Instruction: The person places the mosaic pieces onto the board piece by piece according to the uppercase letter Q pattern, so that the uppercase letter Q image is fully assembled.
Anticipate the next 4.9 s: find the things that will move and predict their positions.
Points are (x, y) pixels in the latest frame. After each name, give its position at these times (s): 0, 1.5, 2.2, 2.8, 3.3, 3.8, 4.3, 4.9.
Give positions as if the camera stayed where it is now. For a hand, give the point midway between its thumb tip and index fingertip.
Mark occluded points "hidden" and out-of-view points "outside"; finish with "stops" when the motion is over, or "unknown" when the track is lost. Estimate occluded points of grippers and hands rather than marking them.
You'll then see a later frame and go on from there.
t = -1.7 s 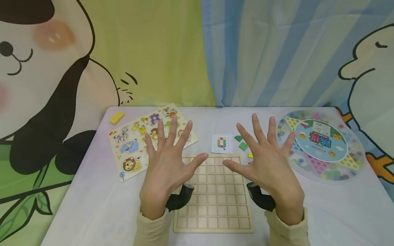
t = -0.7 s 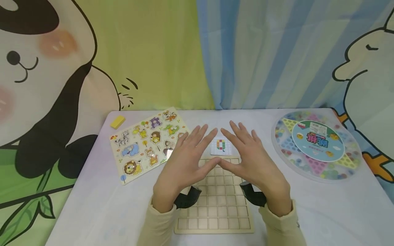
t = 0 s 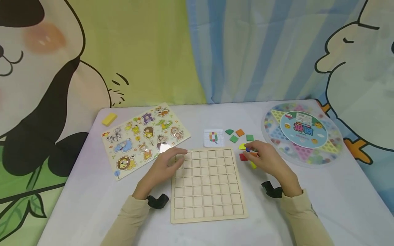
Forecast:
yellow quarter-circle piece: (242, 147) (239, 147) (205, 156) (195, 160) stops
left hand: (184, 157) (175, 161) stops
right hand: (244, 150) (238, 148) (204, 159) (194, 161) (194, 163) (194, 163) (195, 163) (210, 148)

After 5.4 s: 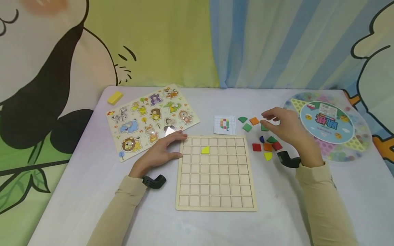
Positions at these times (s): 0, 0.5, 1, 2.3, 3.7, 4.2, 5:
orange square piece: (268, 147) (267, 147) (267, 147) (221, 154) (204, 158) stops
right hand: (261, 121) (266, 146) (266, 147) (218, 157) (201, 163) (203, 163) (212, 153)

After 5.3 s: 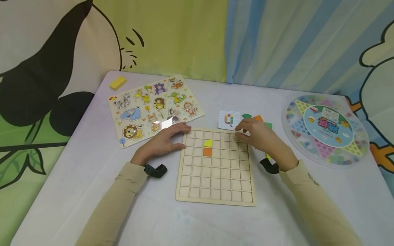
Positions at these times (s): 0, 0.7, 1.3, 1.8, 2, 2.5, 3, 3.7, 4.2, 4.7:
orange square piece: (259, 118) (258, 119) (257, 119) (259, 121) (259, 121) (252, 125) (230, 138) (206, 159) stops
right hand: (236, 134) (259, 121) (257, 121) (258, 123) (257, 125) (252, 131) (230, 144) (207, 163) (207, 166) (205, 166)

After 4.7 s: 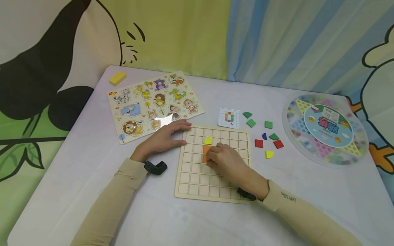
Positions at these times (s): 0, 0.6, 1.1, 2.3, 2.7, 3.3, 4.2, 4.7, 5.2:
green quarter-circle piece: (273, 137) (273, 137) (273, 137) (272, 136) (271, 136) (270, 136) (267, 138) (247, 145) (224, 154)
right hand: (205, 164) (206, 164) (227, 154) (270, 138) (269, 139) (269, 137) (264, 139) (246, 147) (221, 157)

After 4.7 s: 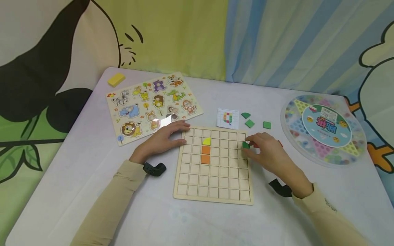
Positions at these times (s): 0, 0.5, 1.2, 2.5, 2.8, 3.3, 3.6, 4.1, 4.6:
green quarter-circle piece: (246, 145) (223, 154) (205, 168) stops
right hand: (244, 147) (220, 157) (202, 173) (206, 172) (217, 162) (250, 146) (256, 145) (256, 145) (248, 144)

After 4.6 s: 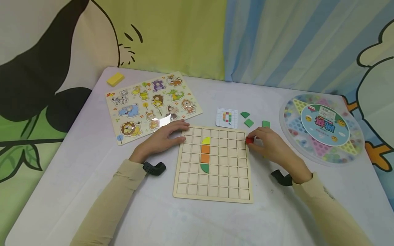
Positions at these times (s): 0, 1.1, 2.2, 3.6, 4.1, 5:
red square piece: (249, 140) (215, 141) stops
right hand: (248, 143) (212, 145) (213, 146) (247, 134) (262, 153) (262, 151)

